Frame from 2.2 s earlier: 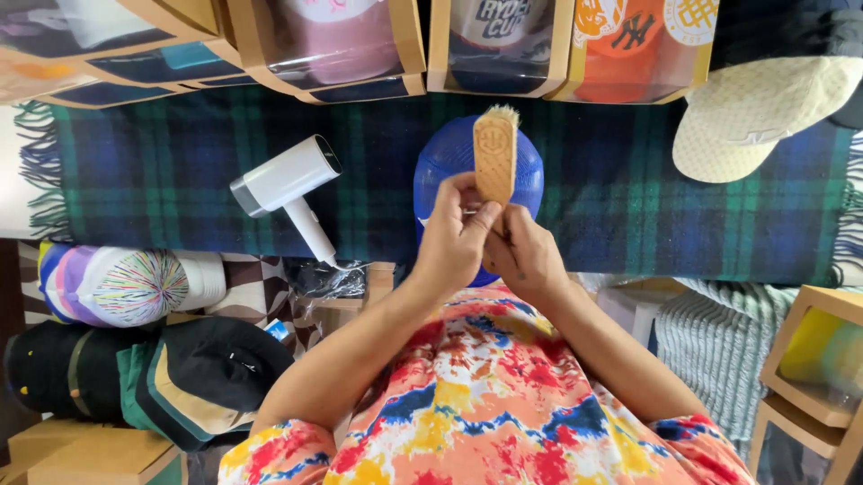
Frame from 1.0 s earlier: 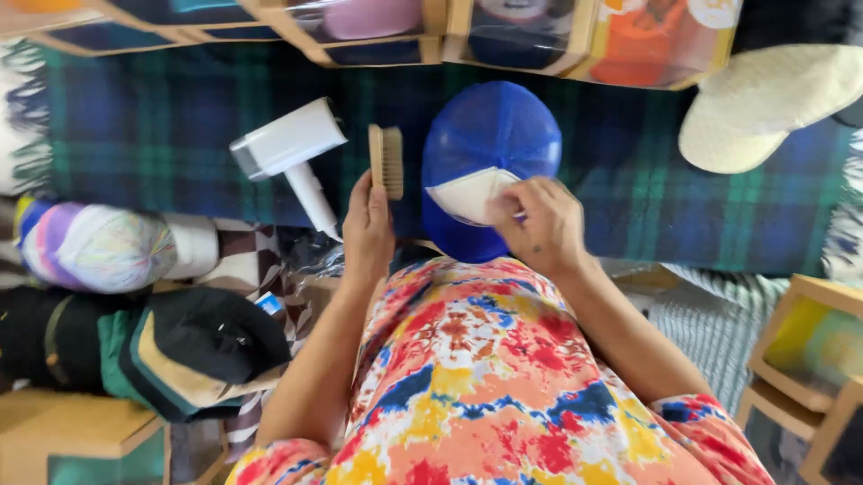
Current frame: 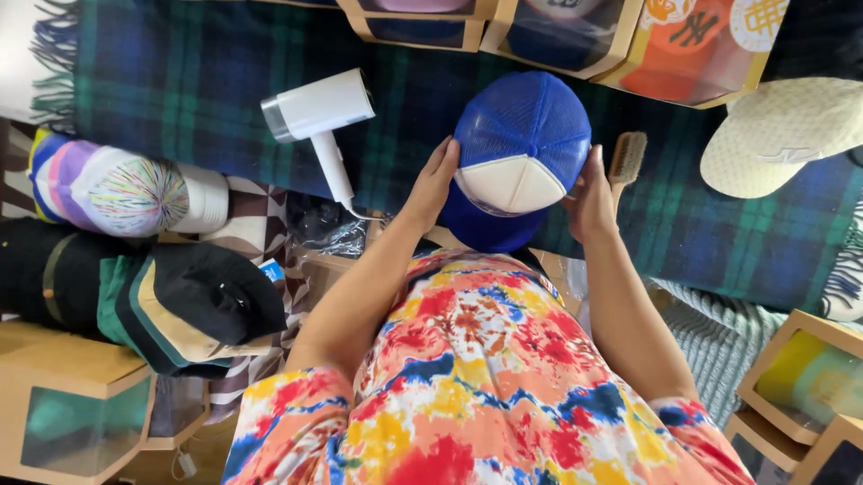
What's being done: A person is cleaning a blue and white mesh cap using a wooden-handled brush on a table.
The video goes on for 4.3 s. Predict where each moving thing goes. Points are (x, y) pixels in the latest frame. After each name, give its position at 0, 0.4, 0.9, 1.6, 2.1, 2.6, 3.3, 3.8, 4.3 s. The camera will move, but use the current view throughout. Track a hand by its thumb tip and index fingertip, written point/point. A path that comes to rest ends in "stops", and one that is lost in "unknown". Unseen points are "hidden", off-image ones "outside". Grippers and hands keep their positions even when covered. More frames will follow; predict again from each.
blue and white mesh cap: (518, 159) (482, 122) (428, 96) (548, 177) (546, 190) (559, 189) (556, 192) (555, 193) (551, 198)
wooden-handled brush: (624, 167) (624, 167) (624, 167) (624, 167) (629, 167) (554, 173) (553, 145) (556, 135) (558, 153)
left hand: (456, 139)/(452, 136) (411, 103)/(417, 88) (359, 86)/(366, 75) (463, 178)/(490, 168) (491, 193)/(474, 175) (522, 199)/(505, 175) (513, 205)/(497, 185) (514, 209)/(501, 189) (499, 204)/(483, 182)
right hand: (597, 153)/(585, 143) (564, 85)/(523, 86) (497, 62)/(489, 64) (625, 151)/(624, 141) (601, 214)/(614, 217) (563, 207)/(565, 206) (558, 179)/(557, 186) (558, 172)/(556, 189) (555, 182)/(557, 210)

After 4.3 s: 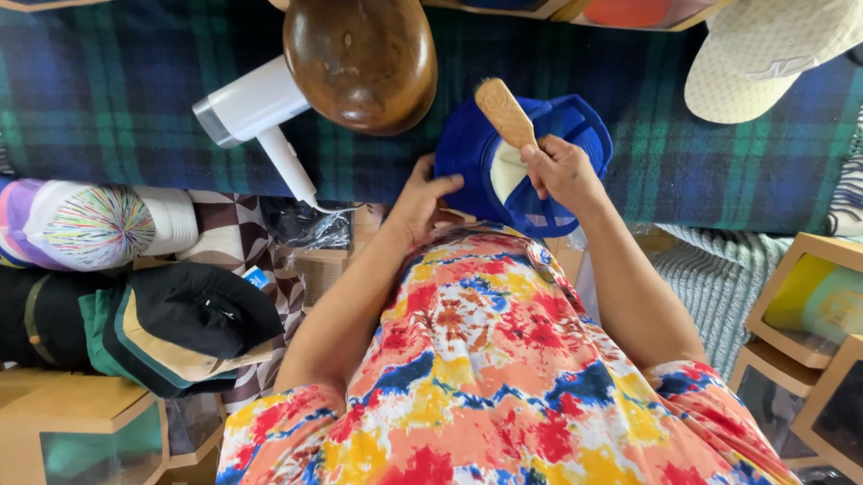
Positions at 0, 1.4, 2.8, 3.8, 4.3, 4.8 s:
blue and white mesh cap: (519, 164) (522, 168) (522, 164) (530, 156) (526, 156) (534, 153)
wooden-handled brush: (510, 119) (555, 100) (550, 96) (501, 149) (534, 112) (475, 165)
left hand: (466, 178)/(448, 156) (453, 193)/(444, 188) (461, 190)/(451, 186) (455, 181)/(445, 177) stops
right hand: (521, 146)/(527, 176) (556, 135)/(549, 154) (550, 132)/(540, 149) (520, 175)/(532, 190) (540, 151)/(543, 172) (502, 182)/(519, 184)

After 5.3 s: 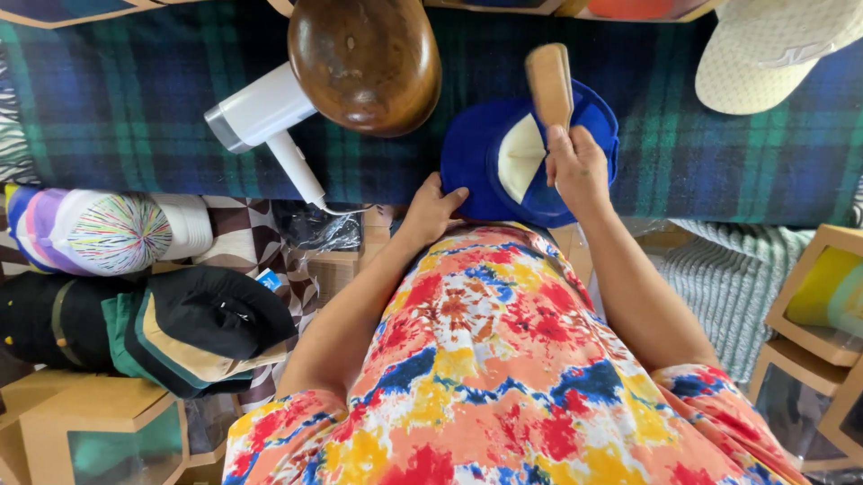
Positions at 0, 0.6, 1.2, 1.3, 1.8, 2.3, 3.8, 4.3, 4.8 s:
blue and white mesh cap: (527, 156) (526, 157) (528, 156) (530, 159) (539, 148) (530, 144) (536, 155) (530, 160) (546, 98)
wooden-handled brush: (550, 93) (549, 97) (517, 114) (564, 77) (474, 177) (519, 83) (488, 167) (567, 67) (588, 83)
left hand: (464, 184)/(454, 180) (460, 185)/(454, 179) (464, 186)/(454, 183) (465, 185)/(457, 183) (468, 177)/(462, 175) (471, 180)/(465, 175) (469, 188)/(462, 182) (465, 191)/(454, 177) (484, 124)/(475, 112)
right hand: (554, 128)/(548, 154) (549, 132)/(548, 158) (534, 149)/(538, 155) (566, 115)/(560, 136) (496, 187)/(519, 188) (527, 122)/(533, 140) (521, 186)/(528, 191) (570, 103)/(564, 126) (595, 124)/(585, 143)

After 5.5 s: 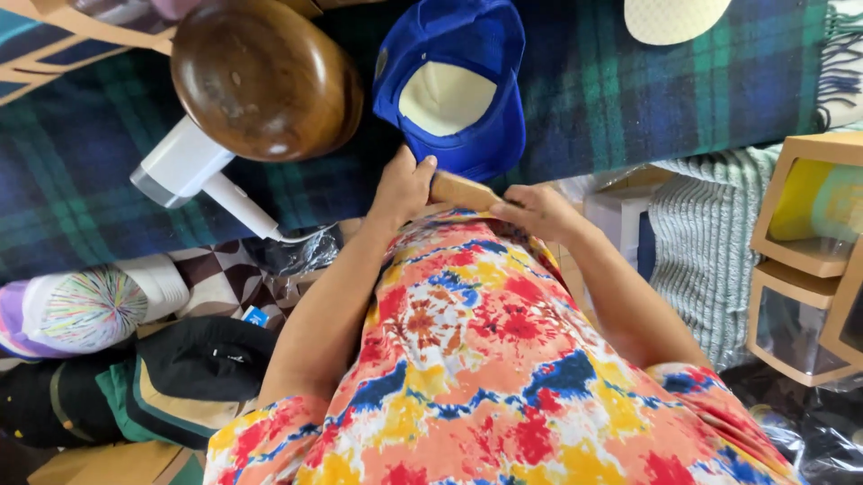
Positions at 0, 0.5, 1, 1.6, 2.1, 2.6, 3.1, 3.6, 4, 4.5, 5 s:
blue and white mesh cap: (454, 88) (444, 87) (453, 90) (450, 91) (471, 101) (465, 103) (464, 108) (468, 110) (466, 106) (465, 117) (473, 115)
wooden-handled brush: (467, 193) (558, 132) (539, 138) (583, 109) (475, 142) (476, 125) (481, 123) (489, 122) (475, 104) (430, 139) (488, 117)
left hand: (429, 157)/(420, 160) (416, 141)/(411, 146) (426, 147)/(424, 153) (427, 152)/(425, 157) (449, 167)/(444, 178) (440, 171)/(437, 176) (433, 169)/(431, 174) (439, 170)/(432, 177) (433, 173)/(433, 172) (431, 170)/(426, 170) (428, 174)/(423, 174)
right hand: (494, 210)/(507, 210) (567, 161)/(570, 173) (549, 170)/(566, 184) (583, 144)/(586, 167) (498, 175)/(511, 190) (491, 163)/(485, 136) (500, 157)/(494, 132) (506, 148)/(503, 121) (492, 135)/(489, 108) (458, 166)/(453, 148) (503, 152)/(501, 126)

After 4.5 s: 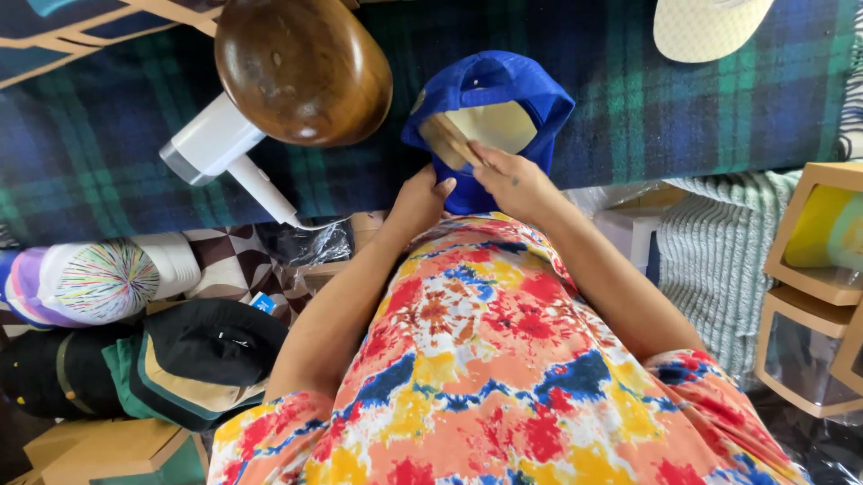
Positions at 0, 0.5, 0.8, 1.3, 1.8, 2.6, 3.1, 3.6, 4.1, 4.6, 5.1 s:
blue and white mesh cap: (487, 121) (495, 120) (484, 120) (485, 116) (482, 124) (478, 109) (476, 120) (468, 106) (474, 120) (476, 117) (484, 113)
wooden-handled brush: (452, 140) (511, 121) (527, 116) (470, 146) (552, 110) (507, 130) (567, 104) (532, 130) (496, 129) (474, 133) (545, 86)
left hand: (450, 171)/(444, 171) (447, 174)/(441, 175) (442, 169)/(434, 174) (446, 172)/(434, 178) (444, 169)/(430, 177) (441, 169)/(437, 174) (441, 170)/(437, 177) (436, 165)/(436, 168) (436, 173)/(434, 177) (434, 168)/(430, 172) (432, 161)/(421, 166)
right hand: (478, 168)/(473, 151) (523, 156)/(523, 131) (543, 149)/(537, 125) (492, 177)/(484, 157) (559, 145)/(571, 134) (524, 170)/(524, 169) (565, 144)/(579, 153) (538, 173)/(547, 165) (514, 156)/(512, 152) (495, 159)/(502, 142) (559, 127)/(567, 97)

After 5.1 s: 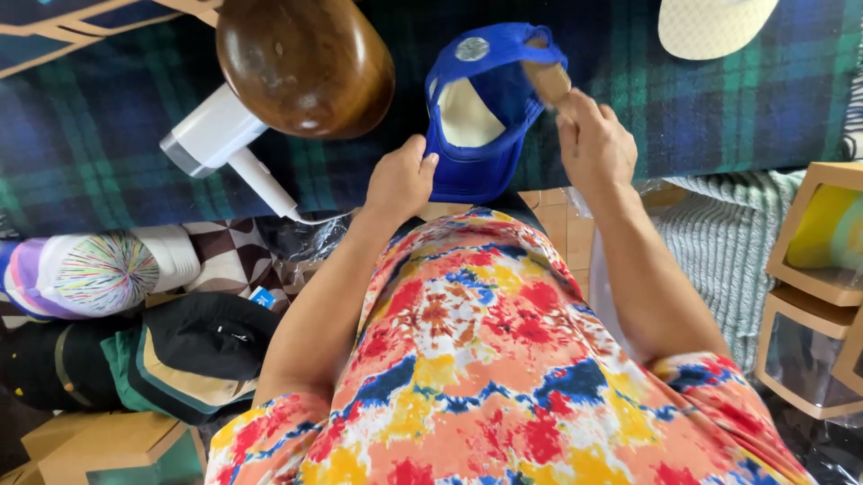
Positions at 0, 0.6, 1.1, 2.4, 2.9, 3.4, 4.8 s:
blue and white mesh cap: (487, 108) (480, 96) (466, 85) (483, 67) (487, 102) stops
wooden-handled brush: (549, 81) (479, 131) (581, 123) (526, 119) (488, 127) (533, 115) (476, 158)
left hand: (434, 156)/(422, 161) (435, 152)/(431, 163) (421, 130)/(421, 138) (448, 130)/(428, 119) (442, 139)/(432, 133) (434, 137)/(426, 134) (435, 143)/(428, 141)
right hand: (561, 123)/(570, 93) (497, 170)/(501, 153) (582, 167)/(591, 154) (539, 152)/(538, 150) (504, 158)/(513, 159) (528, 155)/(542, 158) (487, 191)/(502, 193)

